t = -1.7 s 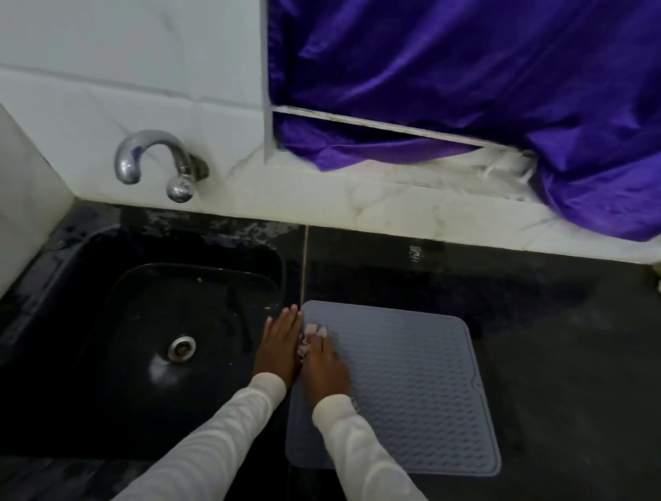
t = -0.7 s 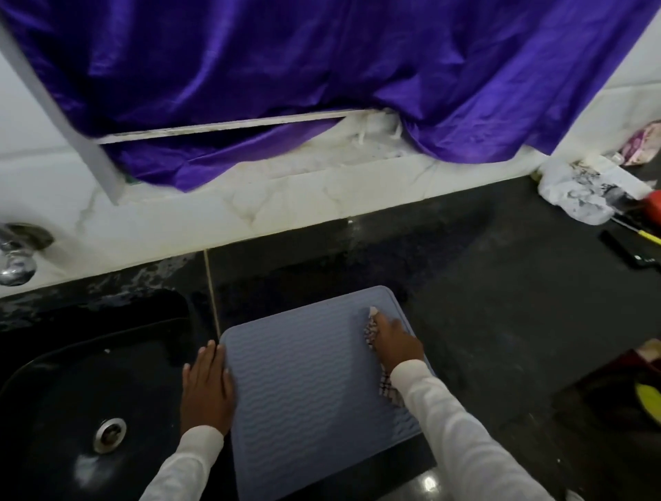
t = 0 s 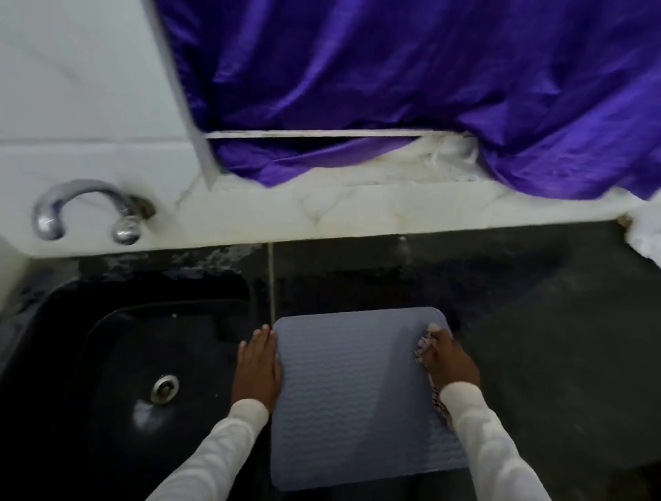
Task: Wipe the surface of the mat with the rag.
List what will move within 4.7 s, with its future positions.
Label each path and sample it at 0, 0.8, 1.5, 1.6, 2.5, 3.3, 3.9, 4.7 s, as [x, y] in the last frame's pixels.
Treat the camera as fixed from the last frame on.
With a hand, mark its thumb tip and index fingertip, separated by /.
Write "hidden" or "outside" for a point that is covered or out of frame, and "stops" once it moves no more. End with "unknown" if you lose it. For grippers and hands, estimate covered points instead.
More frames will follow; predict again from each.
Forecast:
checkered rag: [427, 359] [300, 377] [437, 373] [439, 372] [326, 385] [334, 390] [449, 389] [296, 379]
right hand: [426, 342]/[432, 329] [307, 377]/[309, 345] [446, 361]/[445, 331] [452, 362]/[451, 332] [325, 378]/[324, 350] [340, 386]/[339, 351] [459, 368]/[457, 338] [295, 386]/[308, 359]

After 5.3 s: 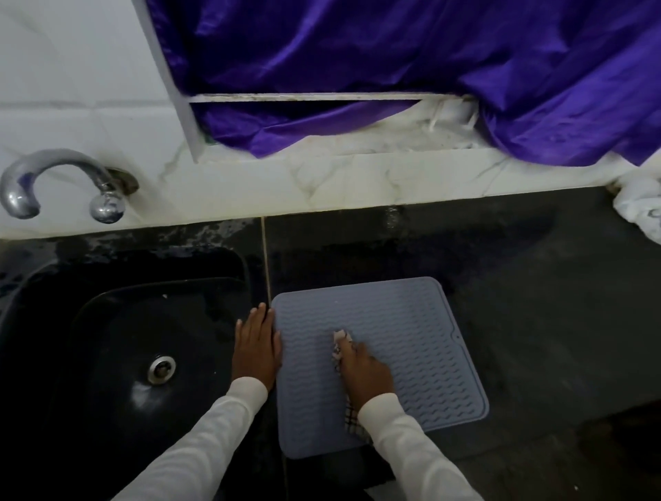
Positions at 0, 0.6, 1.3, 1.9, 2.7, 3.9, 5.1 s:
checkered rag: [340, 356] [448, 355] [345, 350] [292, 368] [430, 367] [295, 362] [450, 374]
left hand: [277, 331]/[270, 311] [277, 331]/[268, 311] [276, 331]/[269, 310] [275, 333]/[269, 314] [277, 332]/[268, 311] [281, 344]/[267, 319] [281, 343]/[270, 317]
right hand: [343, 383]/[345, 342] [453, 340]/[450, 308] [345, 340]/[346, 320] [299, 388]/[296, 365] [432, 345]/[434, 324] [310, 379]/[307, 361] [449, 347]/[459, 323]

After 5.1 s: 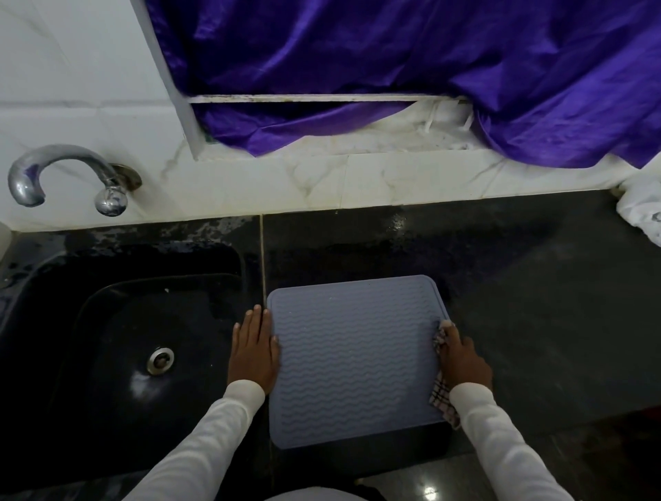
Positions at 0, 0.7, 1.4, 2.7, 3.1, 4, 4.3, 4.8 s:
checkered rag: [441, 372] [317, 370] [330, 375] [374, 396] [287, 374] [420, 392] [453, 384] [398, 367]
left hand: [274, 335]/[264, 310] [274, 334]/[263, 310] [270, 337]/[263, 313] [273, 334]/[263, 311] [271, 342]/[264, 324] [272, 340]/[263, 316] stops
right hand: [440, 346]/[451, 322] [312, 360]/[317, 342] [338, 373]/[339, 345] [368, 371]/[366, 353] [298, 398]/[300, 376] [420, 353]/[435, 343] [456, 350]/[467, 338] [394, 360]/[396, 348]

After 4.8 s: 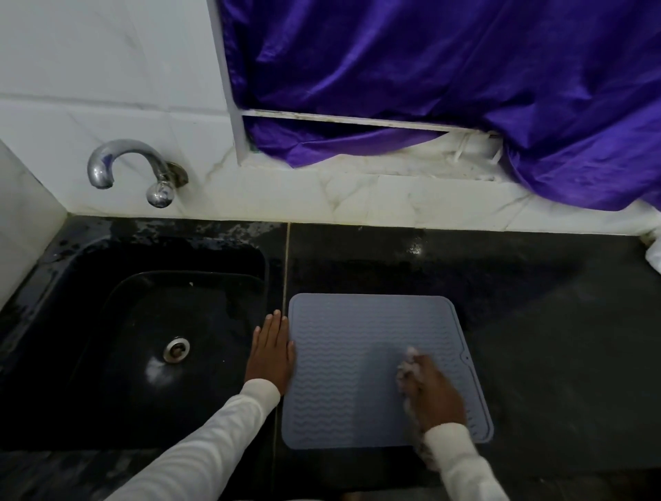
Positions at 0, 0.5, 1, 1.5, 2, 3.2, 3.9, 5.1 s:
checkered rag: [408, 382] [313, 392] [412, 406] [461, 396] [457, 374] [361, 384] [462, 398] [314, 422]
left hand: [291, 339]/[280, 316] [297, 347]/[281, 321] [296, 347]/[281, 321] [297, 347]/[282, 321] [295, 345]/[280, 319] [293, 350]/[281, 331] [295, 346]/[280, 323] [295, 348]/[281, 325]
right hand: [405, 374]/[407, 363] [312, 433]/[318, 388] [412, 382]/[414, 353] [463, 375]/[469, 358] [450, 372]/[460, 361] [364, 373]/[363, 344] [466, 362]/[467, 345] [313, 430]/[316, 392]

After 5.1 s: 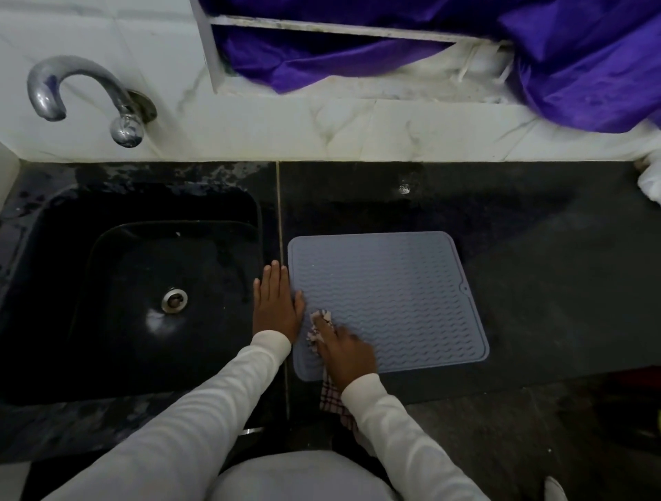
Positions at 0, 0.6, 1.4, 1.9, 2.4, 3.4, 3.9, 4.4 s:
checkered rag: [322, 356] [433, 345] [462, 333] [310, 341] [325, 337] [449, 336] [436, 329] [309, 347]
right hand: [321, 363]/[322, 329] [430, 316]/[432, 295] [462, 309]/[466, 293] [307, 333]/[313, 300] [322, 326]/[324, 301] [452, 303]/[456, 286] [433, 305]/[436, 284] [309, 362]/[312, 339]

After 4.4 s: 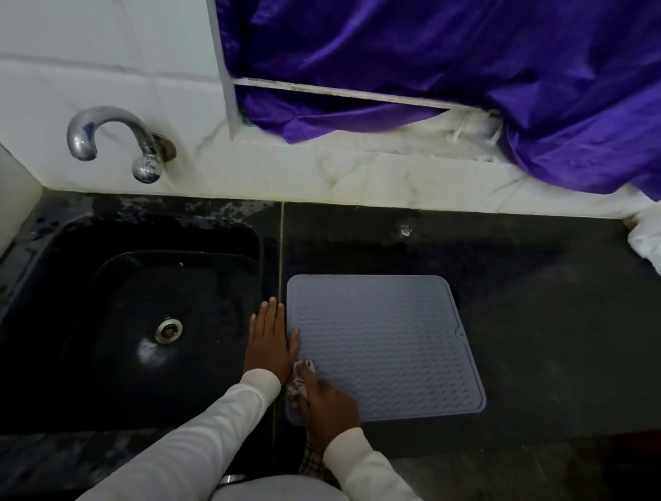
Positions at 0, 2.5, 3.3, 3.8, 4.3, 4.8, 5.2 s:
checkered rag: [299, 387] [317, 396] [462, 411] [468, 405] [371, 397] [314, 400] [392, 403]
right hand: [299, 404]/[303, 379] [334, 405]/[326, 380] [459, 375]/[466, 366] [471, 373]/[478, 369] [367, 389]/[366, 362] [312, 412]/[310, 388] [387, 380]/[391, 361]

